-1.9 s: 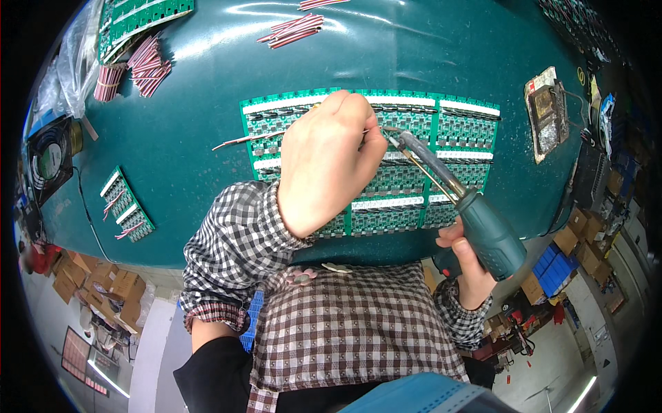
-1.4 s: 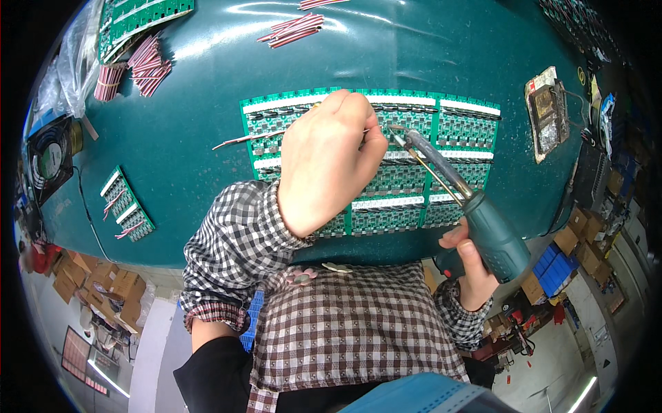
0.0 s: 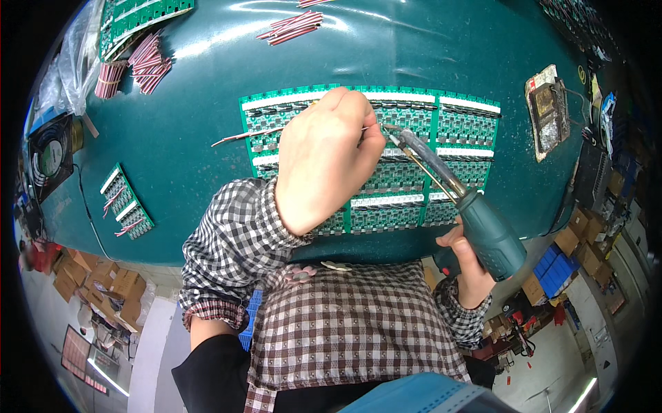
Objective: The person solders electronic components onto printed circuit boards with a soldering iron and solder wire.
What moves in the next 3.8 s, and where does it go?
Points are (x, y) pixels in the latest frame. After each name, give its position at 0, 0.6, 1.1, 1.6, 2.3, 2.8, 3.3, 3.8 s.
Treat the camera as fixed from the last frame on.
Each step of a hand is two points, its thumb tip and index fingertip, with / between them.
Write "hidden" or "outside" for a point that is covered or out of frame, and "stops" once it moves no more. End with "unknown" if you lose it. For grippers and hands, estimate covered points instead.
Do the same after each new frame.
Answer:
green soldering gun: (478, 215) (483, 217) (494, 213) (523, 208) (525, 212) stops
short red and white wire: hidden hidden (366, 126) (352, 123) (352, 123) (352, 123) (352, 123) hidden
short red and white wire: hidden hidden hidden hidden (311, 45) (332, 49) (375, 79) hidden
right hand: (447, 240)/(456, 226) (458, 240)/(463, 215) (470, 237)/(471, 212) (511, 230)/(499, 202) (512, 235)/(502, 207) (512, 233)/(502, 206) (515, 230)/(503, 203) (512, 235)/(502, 209)

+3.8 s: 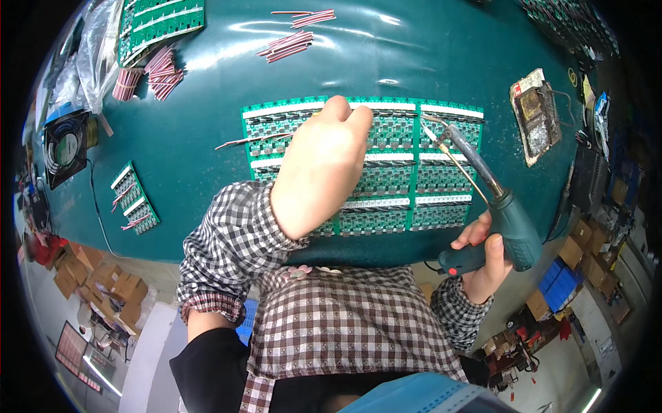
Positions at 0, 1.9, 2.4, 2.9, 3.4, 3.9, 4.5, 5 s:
green soldering gun: (508, 215) (475, 213) stops
right hand: (495, 235)/(486, 212) (454, 237)/(458, 213) (452, 235)/(455, 212) (450, 236)/(455, 212) (452, 236)/(457, 214) (450, 237)/(455, 214) (453, 239)/(457, 215) (450, 234)/(454, 215)

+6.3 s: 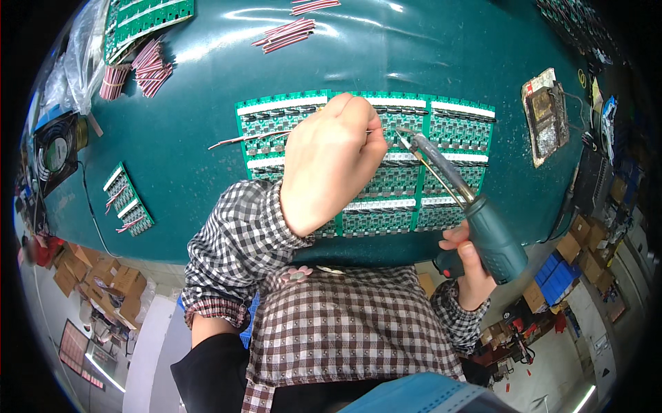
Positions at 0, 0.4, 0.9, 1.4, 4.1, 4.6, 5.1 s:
right hand: (461, 244)/(467, 218) (461, 243)/(462, 223) (451, 243)/(461, 224) (451, 242)/(457, 229) (441, 251)/(453, 222) (442, 250)/(452, 226) (446, 252)/(459, 225)

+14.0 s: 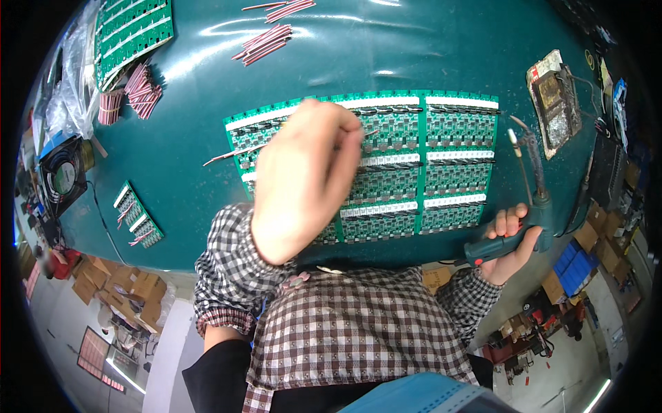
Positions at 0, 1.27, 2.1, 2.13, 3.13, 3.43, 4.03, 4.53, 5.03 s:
green soldering gun: (540, 215) (550, 219) (545, 216) (545, 217) (515, 169) (510, 166) (515, 163) (507, 218) (491, 214)
green circuit board panel: (379, 170) (380, 196) (367, 171) (368, 168) (352, 161) (343, 160) stops
short red and white wire: hidden (281, 208) (338, 146) (342, 144) (317, 151) (291, 150) stops
short red and white wire: (368, 134) (331, 186) (346, 137) (350, 135) (327, 145) (301, 149) stops
left hand: (349, 137)/(348, 129) (335, 140)/(328, 122) (350, 104)/(337, 85) (351, 103)/(338, 84) (331, 172)/(318, 115) (315, 174)/(301, 116) (310, 169)/(304, 115) (350, 140)/(372, 130) (350, 125)/(367, 123)
right hand: (540, 228)/(520, 208) (549, 231)/(535, 213) (545, 231)/(530, 210) (545, 231)/(530, 209) (510, 189)/(493, 160) (506, 185)/(490, 157) (510, 181)/(495, 158) (493, 252)/(472, 211) (475, 246)/(460, 207)

